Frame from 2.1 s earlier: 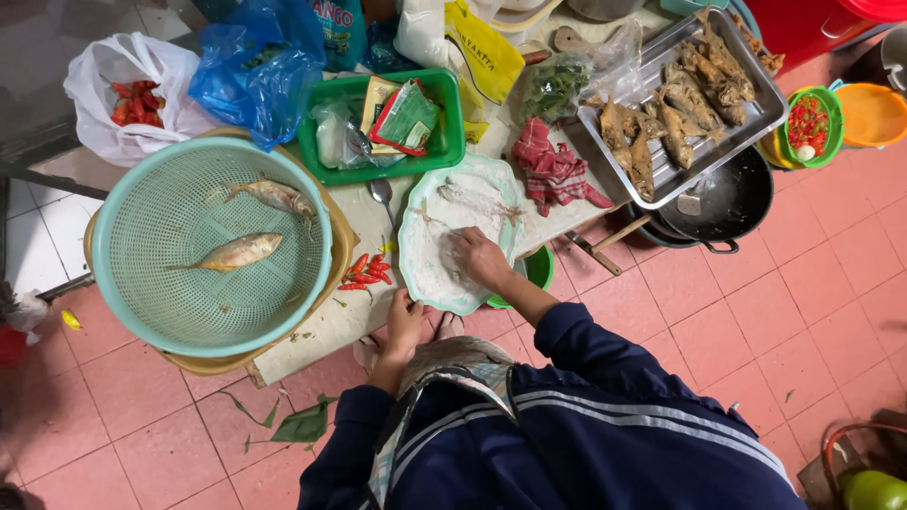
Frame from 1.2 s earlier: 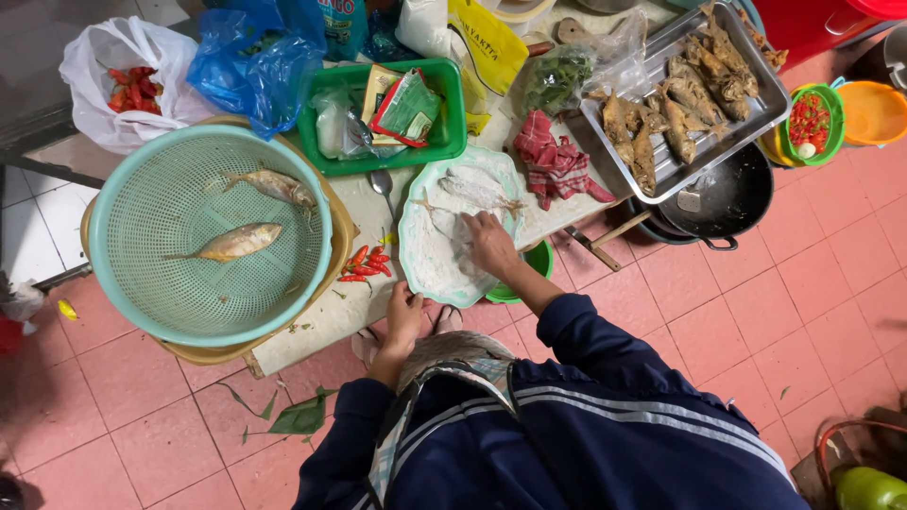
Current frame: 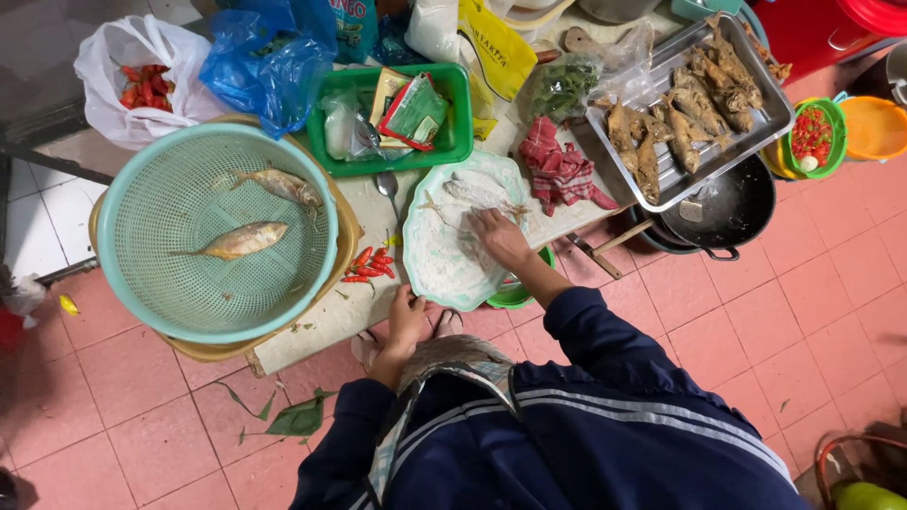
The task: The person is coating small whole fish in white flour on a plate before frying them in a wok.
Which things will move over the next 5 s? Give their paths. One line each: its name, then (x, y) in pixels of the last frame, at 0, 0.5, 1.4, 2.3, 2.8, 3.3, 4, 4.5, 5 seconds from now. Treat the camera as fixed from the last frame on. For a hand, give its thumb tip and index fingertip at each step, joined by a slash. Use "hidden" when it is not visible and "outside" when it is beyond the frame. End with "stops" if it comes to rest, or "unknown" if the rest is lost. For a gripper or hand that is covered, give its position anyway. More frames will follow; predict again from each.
small flour-coated fish: (462, 217) (473, 212) (471, 215) (474, 221) (483, 234) (474, 240) (481, 227) (474, 215) (497, 217)
right hand: (479, 229)/(467, 215) (478, 252)/(469, 247) (488, 222)/(479, 205) (448, 209)/(447, 206) (496, 238)/(487, 220) (484, 237)/(484, 234) (493, 216)/(492, 197) (472, 230)/(476, 208) (492, 203)/(490, 184)

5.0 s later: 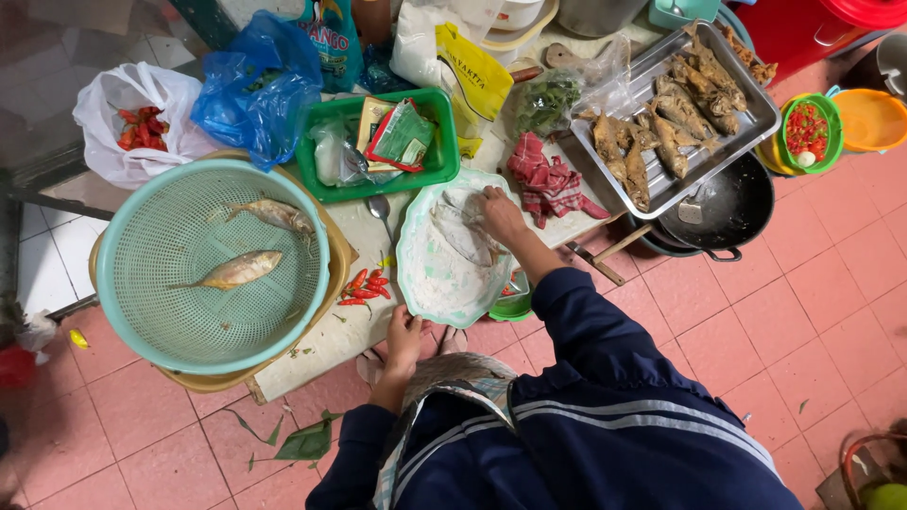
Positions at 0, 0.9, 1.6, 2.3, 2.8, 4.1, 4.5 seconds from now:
small flour-coated fish: (472, 214) (471, 216) (452, 232) (454, 216) (461, 206) stops
right hand: (482, 219)/(479, 200) (485, 214)/(475, 198) (459, 253)/(465, 222) (468, 229)/(452, 202) (468, 265)/(462, 252) (468, 285)/(458, 276) (462, 231)/(468, 227)

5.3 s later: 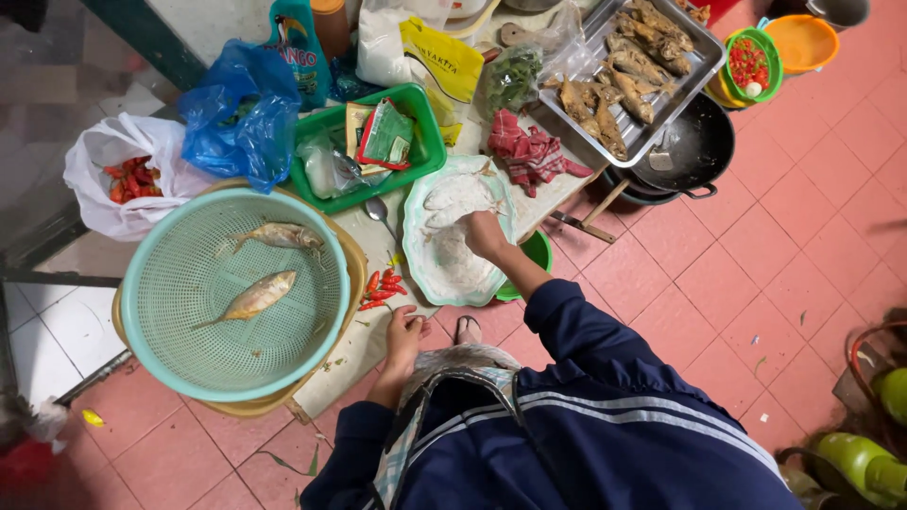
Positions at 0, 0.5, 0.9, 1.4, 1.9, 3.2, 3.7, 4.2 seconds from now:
left hand: (418, 319)/(413, 307) (405, 322)/(402, 308) (401, 322)/(400, 308) (401, 323)/(400, 309) (403, 323)/(403, 309) (461, 331)/(466, 334) unknown
right hand: (464, 231)/(459, 226) (464, 234)/(463, 232) (460, 241)/(460, 228) (459, 237)/(465, 231) (469, 235)/(464, 223) (552, 292)/(553, 279) (678, 427)/(673, 430) (755, 497)/(746, 500)

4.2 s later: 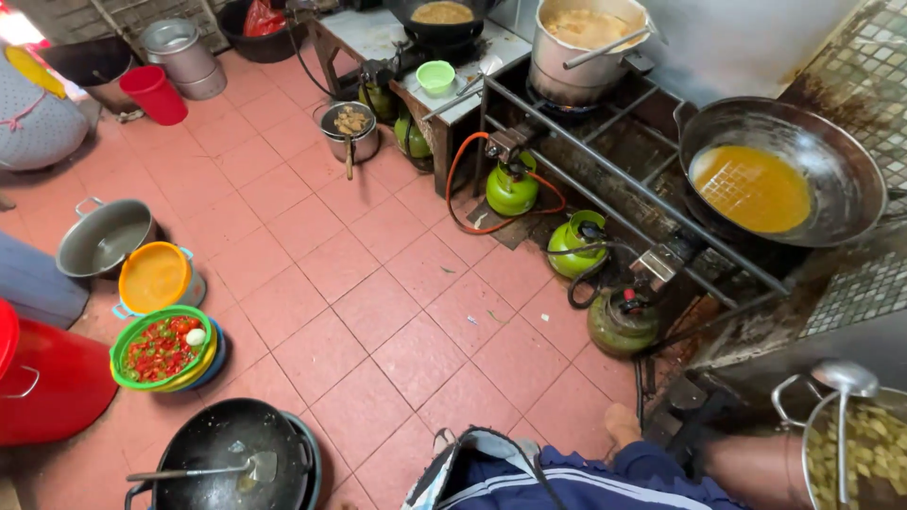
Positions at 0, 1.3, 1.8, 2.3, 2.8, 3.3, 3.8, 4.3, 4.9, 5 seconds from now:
black gas burner knob: hidden (430, 67) (430, 67) (430, 67) (437, 83) (442, 95) (450, 110) (492, 88) (573, 59) (589, 55)
left hand: (335, 463)/(340, 462) (351, 273)/(351, 275) (420, 172)/(424, 174) (441, 129)/(442, 133) (444, 132)/(444, 138) (450, 133)/(448, 135) (452, 133)/(450, 138) (474, 153)/(472, 155) (504, 191)/(507, 195) (509, 190)/(513, 195)
right hand: (608, 417)/(610, 417) (483, 127)/(491, 126) (496, 145)/(498, 147) (522, 148)/(524, 154) (540, 160)/(541, 165) (542, 158)/(543, 162) (548, 155)/(549, 159) (508, 104)/(510, 107) (575, 59)/(571, 70) (587, 55)/(584, 67)

